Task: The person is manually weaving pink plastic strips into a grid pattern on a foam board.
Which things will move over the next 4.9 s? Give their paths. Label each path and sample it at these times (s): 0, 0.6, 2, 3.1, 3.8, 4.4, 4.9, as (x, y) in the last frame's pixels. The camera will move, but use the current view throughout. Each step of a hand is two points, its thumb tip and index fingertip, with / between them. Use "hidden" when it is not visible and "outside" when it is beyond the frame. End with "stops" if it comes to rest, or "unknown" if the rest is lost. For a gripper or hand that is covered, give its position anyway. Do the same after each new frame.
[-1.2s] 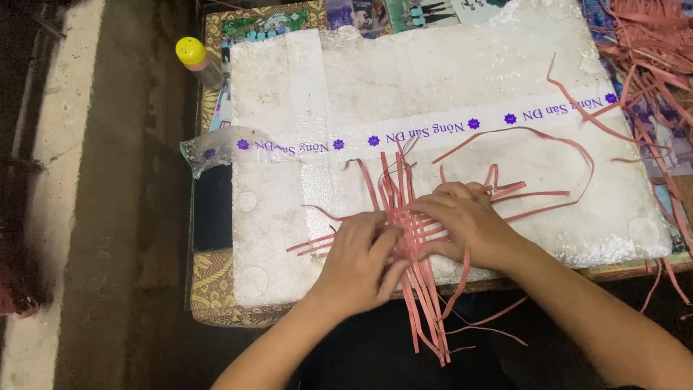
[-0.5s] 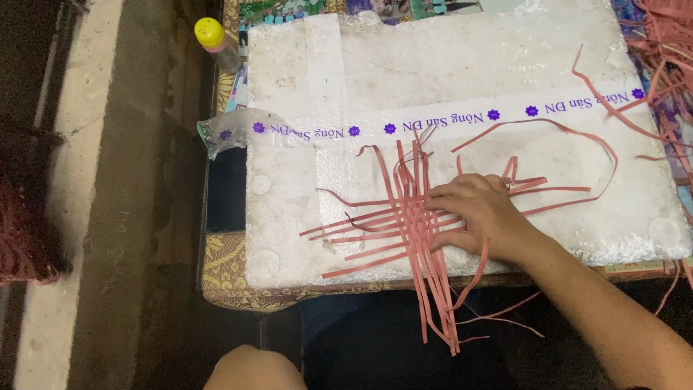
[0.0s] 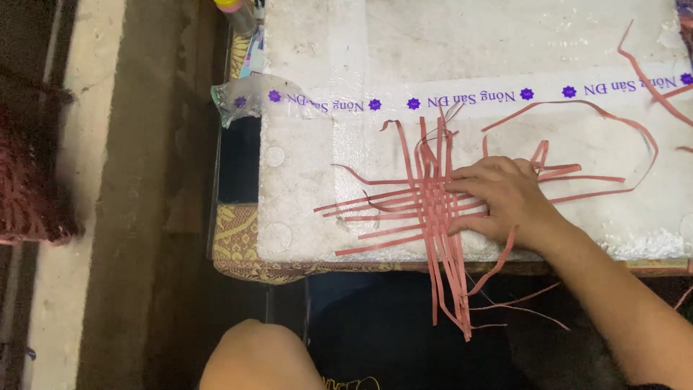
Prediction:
thin pink plastic strip: hidden hidden outside (634, 202) outside outside hidden
right hand: (447, 233)/(448, 188) (449, 241)/(453, 169) outside (655, 188)/(655, 161) outside outside outside

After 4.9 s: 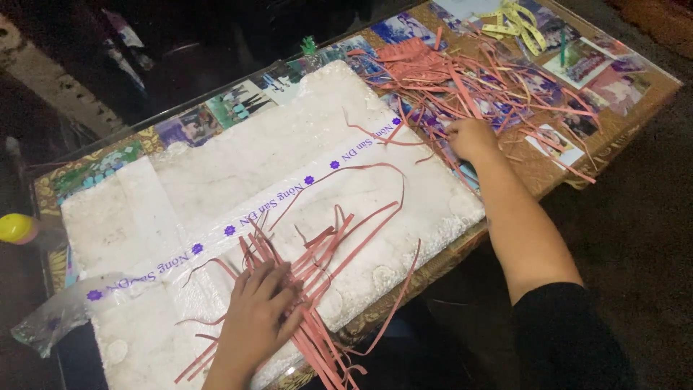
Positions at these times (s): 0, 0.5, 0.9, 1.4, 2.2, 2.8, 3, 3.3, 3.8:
long pink plastic strip: (449, 132) (453, 112) (410, 117) (401, 300) (360, 230) (271, 298) (274, 309) (276, 313) (284, 329)
left hand: (304, 307)/(300, 288) (308, 309)/(299, 292) (304, 307)/(296, 292) (310, 317)/(294, 293) (307, 310)/(299, 286) (216, 289)/(262, 254) (202, 296)/(231, 256) (221, 339)/(177, 257) (236, 332)/(235, 326)
right hand: (456, 138)/(445, 131) (448, 111)/(448, 112) (416, 125)/(414, 120) (381, 293)/(357, 285) (373, 261)/(367, 236) (309, 317)/(298, 298) (318, 320)/(306, 299) (334, 312)/(324, 294) (326, 342)/(310, 323)

